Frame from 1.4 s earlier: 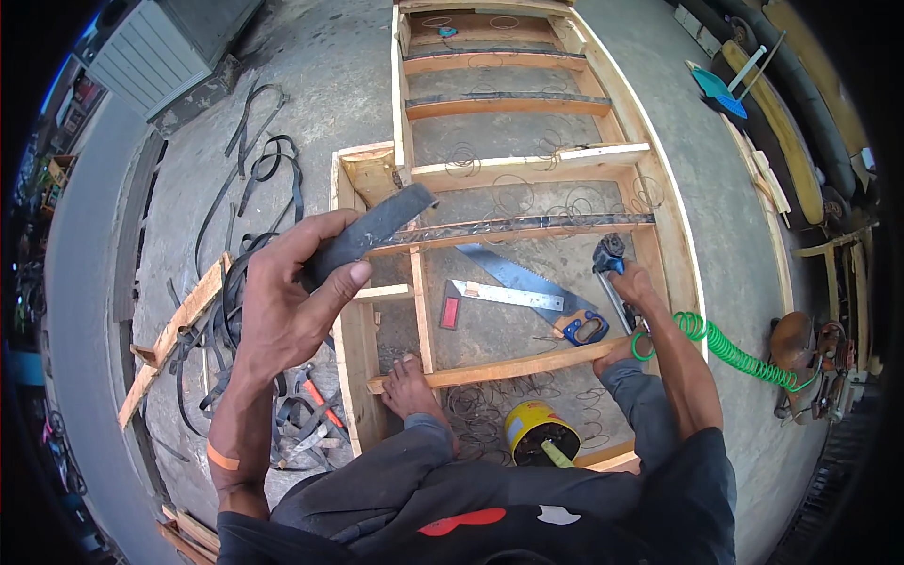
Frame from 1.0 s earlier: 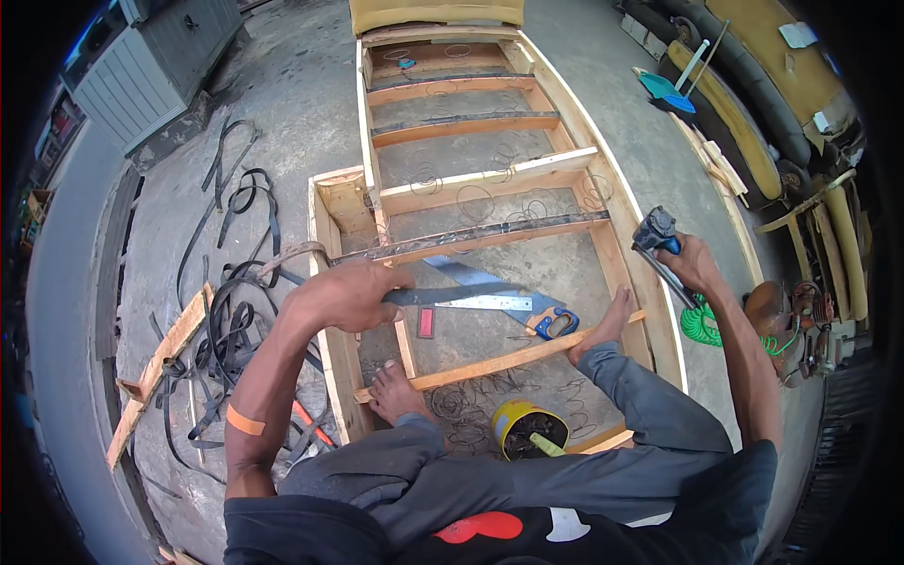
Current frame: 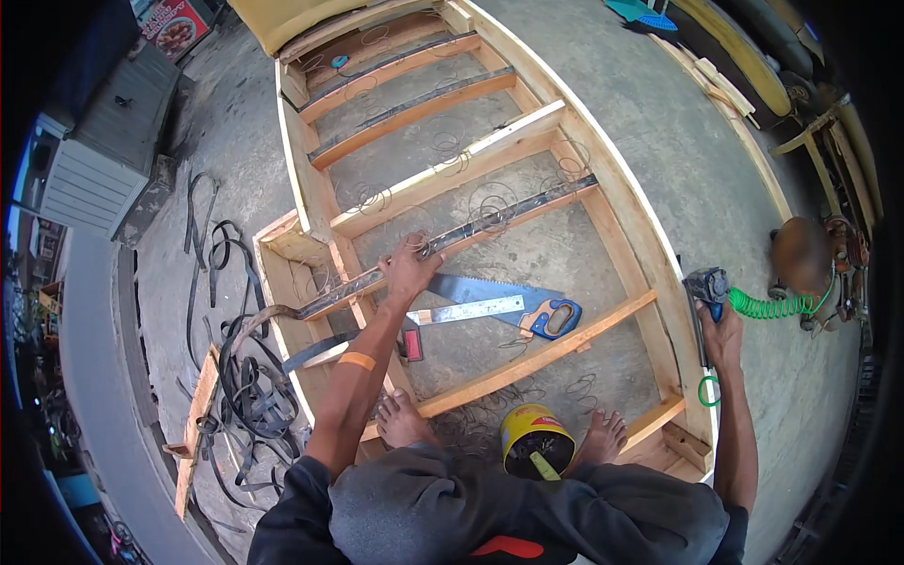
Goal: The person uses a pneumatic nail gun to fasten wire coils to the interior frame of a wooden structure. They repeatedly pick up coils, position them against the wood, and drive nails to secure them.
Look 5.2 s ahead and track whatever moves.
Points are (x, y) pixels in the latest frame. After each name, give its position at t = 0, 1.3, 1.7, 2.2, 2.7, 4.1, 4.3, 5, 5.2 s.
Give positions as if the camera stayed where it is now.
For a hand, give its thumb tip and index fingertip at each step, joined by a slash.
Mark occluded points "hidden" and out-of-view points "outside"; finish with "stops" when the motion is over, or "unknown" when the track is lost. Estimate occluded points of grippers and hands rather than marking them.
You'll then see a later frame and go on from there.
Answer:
blue pneumatic nail gun: (708, 297) (695, 292) (701, 293) (697, 291) (688, 278) (703, 290) (693, 296) (685, 362) (682, 356)
black rubber strap: (322, 349) (322, 349) (342, 332) (373, 344) (358, 390) (322, 457) (502, 373) (479, 392) (507, 378)
left hand: (446, 257)/(426, 236) (388, 446)/(377, 438) (376, 364)/(373, 353) (506, 287)/(498, 283) (545, 361)/(536, 340) (305, 480)/(301, 480) (506, 390)/(499, 381) (606, 322)/(604, 318) (604, 319)/(599, 318)
right hand: (704, 305)/(710, 300) (689, 309)/(689, 299) (691, 308)/(691, 298) (687, 305)/(690, 292) (684, 294)/(682, 280) (684, 301)/(688, 296) (679, 304)/(683, 313) (672, 371)/(675, 380) (669, 365)/(673, 375)

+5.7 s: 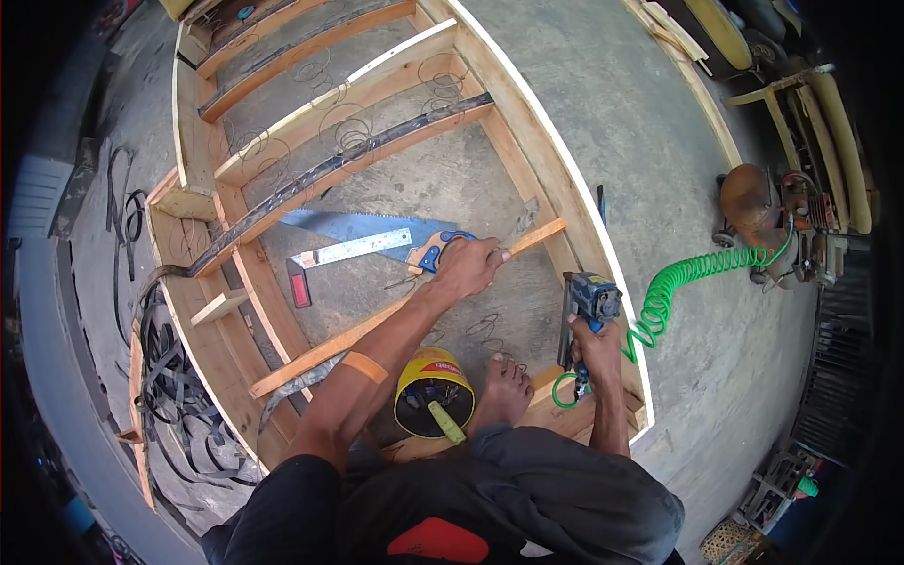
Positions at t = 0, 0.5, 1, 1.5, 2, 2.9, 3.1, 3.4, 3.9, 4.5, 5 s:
blue pneumatic nail gun: (589, 307) (585, 281) (581, 251) (579, 247) (583, 243) (587, 239) (591, 239) (592, 239) (443, 282) (291, 394) (292, 391)
black rubber strap: (322, 371) (316, 378) (342, 365) (347, 364) (342, 367) (398, 340) (400, 338) (381, 333) (346, 346) (390, 321) (393, 319)
left hand: (506, 257)/(496, 257) (509, 247)/(500, 268) (518, 249)/(501, 271) (520, 251)/(502, 275) (521, 254)/(504, 279) (325, 411)/(298, 391) (321, 416)/(305, 399) (294, 417)/(284, 409) (253, 411)/(248, 427) (248, 405)/(244, 415) (255, 418)/(255, 421)
right hand: (572, 318)/(575, 334) (568, 292)/(573, 303) (567, 263)/(570, 269) (570, 256)/(569, 262) (571, 254)/(578, 269) (576, 249)/(581, 259) (578, 247)/(578, 251) (584, 249)/(581, 247) (467, 317)/(463, 303) (305, 409)/(298, 381) (307, 406)/(295, 378)

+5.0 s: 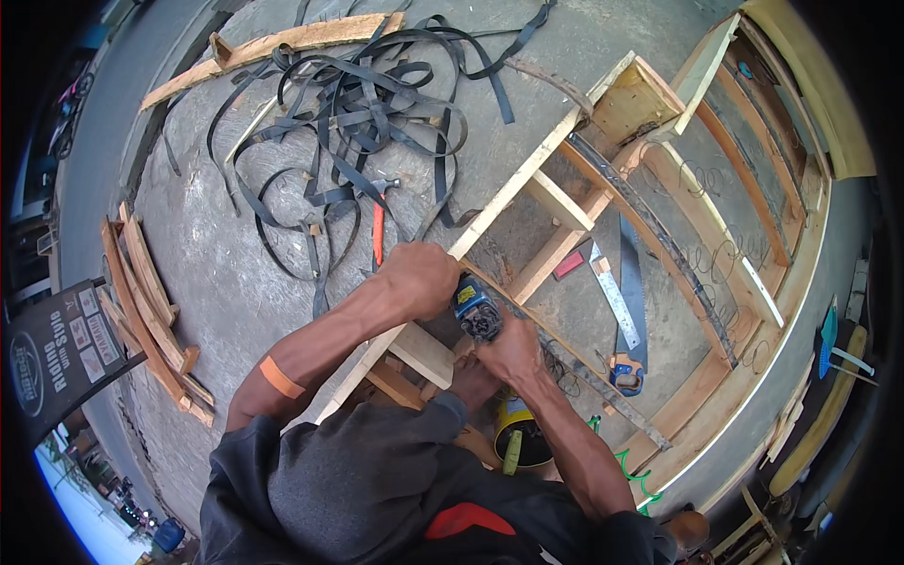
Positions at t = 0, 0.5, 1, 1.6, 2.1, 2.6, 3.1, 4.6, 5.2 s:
blue pneumatic nail gun: (477, 309) (462, 305) (455, 300) (458, 293) (525, 380) (599, 464) (583, 438) (608, 485) (608, 485)
black rubber strap: (572, 364) (567, 365) (560, 355) (556, 354) (569, 349) stops
wire coil spring: hidden hidden hidden hidden hidden hidden hidden (651, 419) (636, 431)
left hand: (439, 292)/(426, 286) (426, 299)/(423, 298) (423, 282)/(418, 278) (426, 285)/(419, 283) (515, 305)/(517, 282) (528, 340)/(552, 314) (516, 328)/(537, 304) (638, 401)/(637, 398) (641, 408)/(640, 401)
right hand: (478, 340)/(491, 304) (469, 328)/(480, 299) (474, 334)/(485, 309) (476, 331)/(484, 308) (548, 414)/(556, 392) (595, 483)/(608, 472) (580, 445)/(599, 442) (635, 452)/(659, 440) (633, 451)/(649, 440)

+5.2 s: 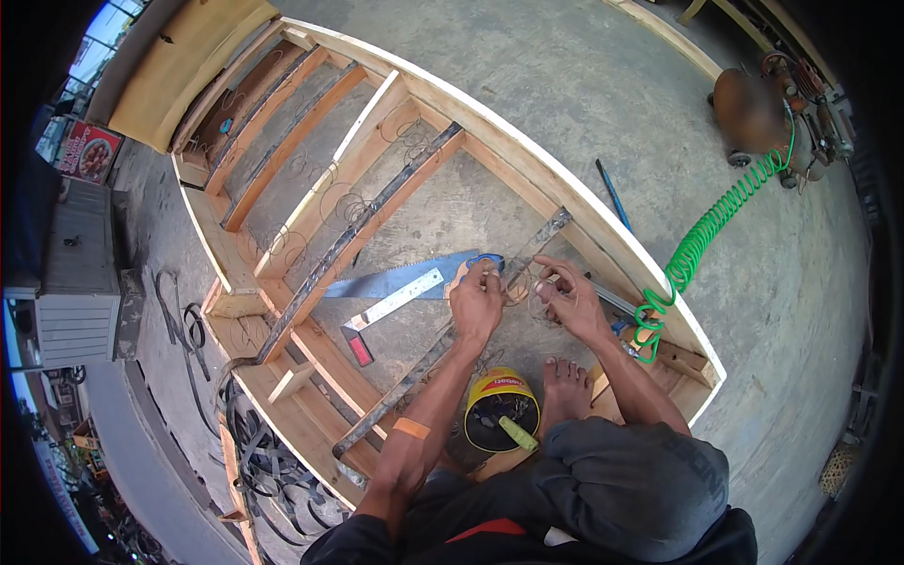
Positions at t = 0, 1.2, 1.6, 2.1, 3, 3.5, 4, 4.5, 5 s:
blue pneumatic nail gun: (607, 301) (607, 301) (607, 301) (579, 303) (573, 297) (568, 250) (565, 252) stops
left hand: (492, 275)/(490, 273) (498, 301)/(491, 279) (520, 293)/(492, 254) (521, 292)/(498, 250) (521, 296)/(511, 245) (523, 295)/(509, 245) (522, 295)/(510, 247) (524, 297)/(510, 246) (519, 262)/(517, 224)
right hand: (534, 295)/(534, 261) (529, 263)/(527, 257) (531, 256)/(527, 247) (581, 326)/(586, 300) (575, 313)/(587, 289) (570, 279)/(580, 274) (566, 277)/(576, 274) (568, 275)/(578, 270) (568, 282)/(578, 283)

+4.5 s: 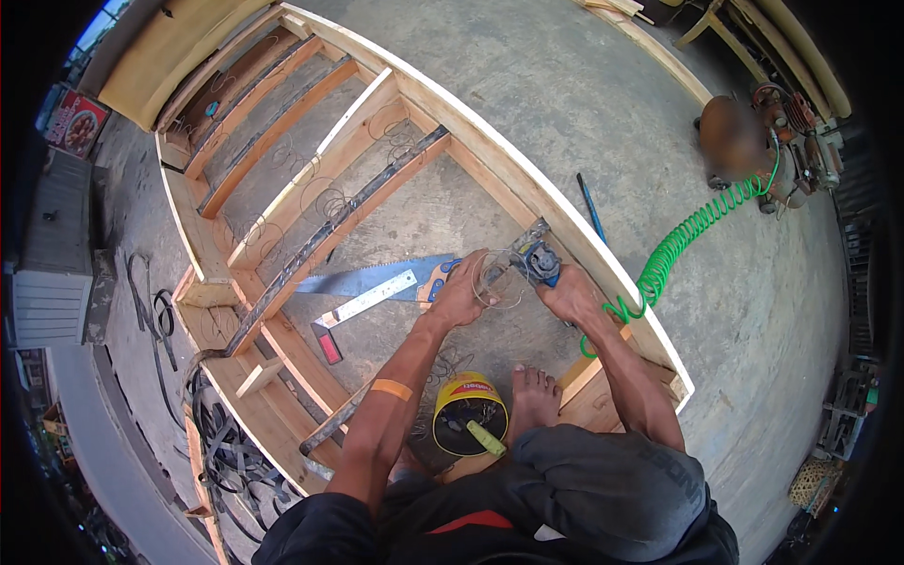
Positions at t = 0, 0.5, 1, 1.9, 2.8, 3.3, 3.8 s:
blue pneumatic nail gun: (540, 264) (537, 265) (526, 265) (525, 262) (508, 292) (502, 293) (493, 293)
wire coil spring: (499, 280) (481, 279) (460, 279) (457, 272) (461, 248) (473, 236) (473, 236)
left hand: (494, 304)/(484, 252) (493, 270)/(494, 232) (437, 274)/(443, 258) (434, 265)/(442, 246) (440, 249)/(445, 230) (450, 226)/(454, 220) (451, 224)/(441, 225)
right hand: (541, 284)/(550, 280) (540, 291)/(549, 293) (537, 289)/(547, 283) (536, 286)/(546, 281) (519, 319)/(529, 313) (513, 316)/(528, 311) (507, 316)/(516, 309)

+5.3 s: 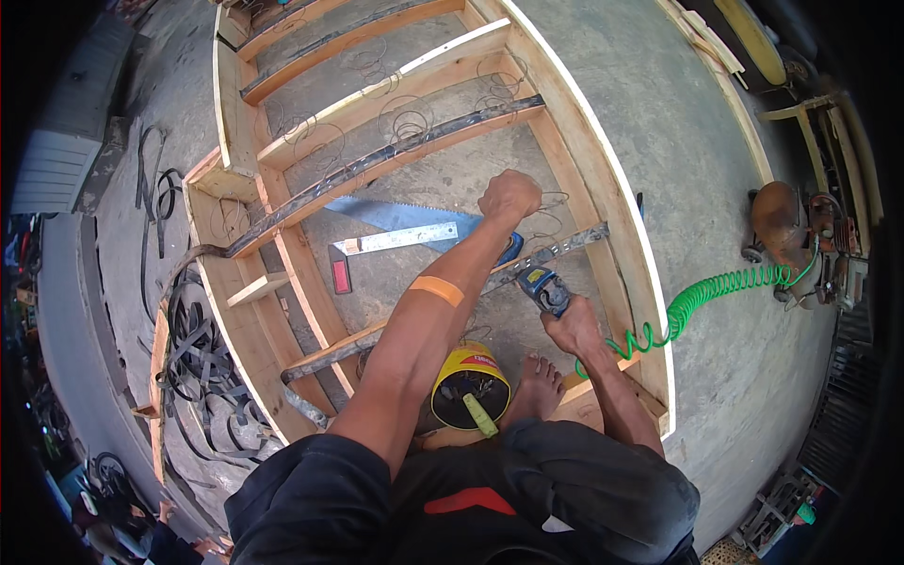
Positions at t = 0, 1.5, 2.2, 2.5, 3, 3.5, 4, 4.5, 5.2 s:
blue pneumatic nail gun: (545, 291) (566, 318) (643, 301) (631, 310) (539, 283) (543, 281) (544, 305) (535, 284) (529, 286)
wire coil spring: (548, 219) (581, 267) (564, 267) stops
left hand: (529, 189)/(522, 190) (501, 239)/(492, 241) (498, 284)/(482, 271) (499, 284)/(484, 270) (501, 284)/(491, 263) (503, 284)/(494, 262) (489, 291)/(477, 267) stops
right hand: (549, 313)/(556, 308) (565, 340)/(570, 325) (627, 318)/(627, 309) (612, 336)/(613, 326) (545, 311)/(555, 303) (548, 301)/(554, 291) (546, 331)/(552, 319) (536, 308)/(546, 301) (534, 312)/(544, 308)

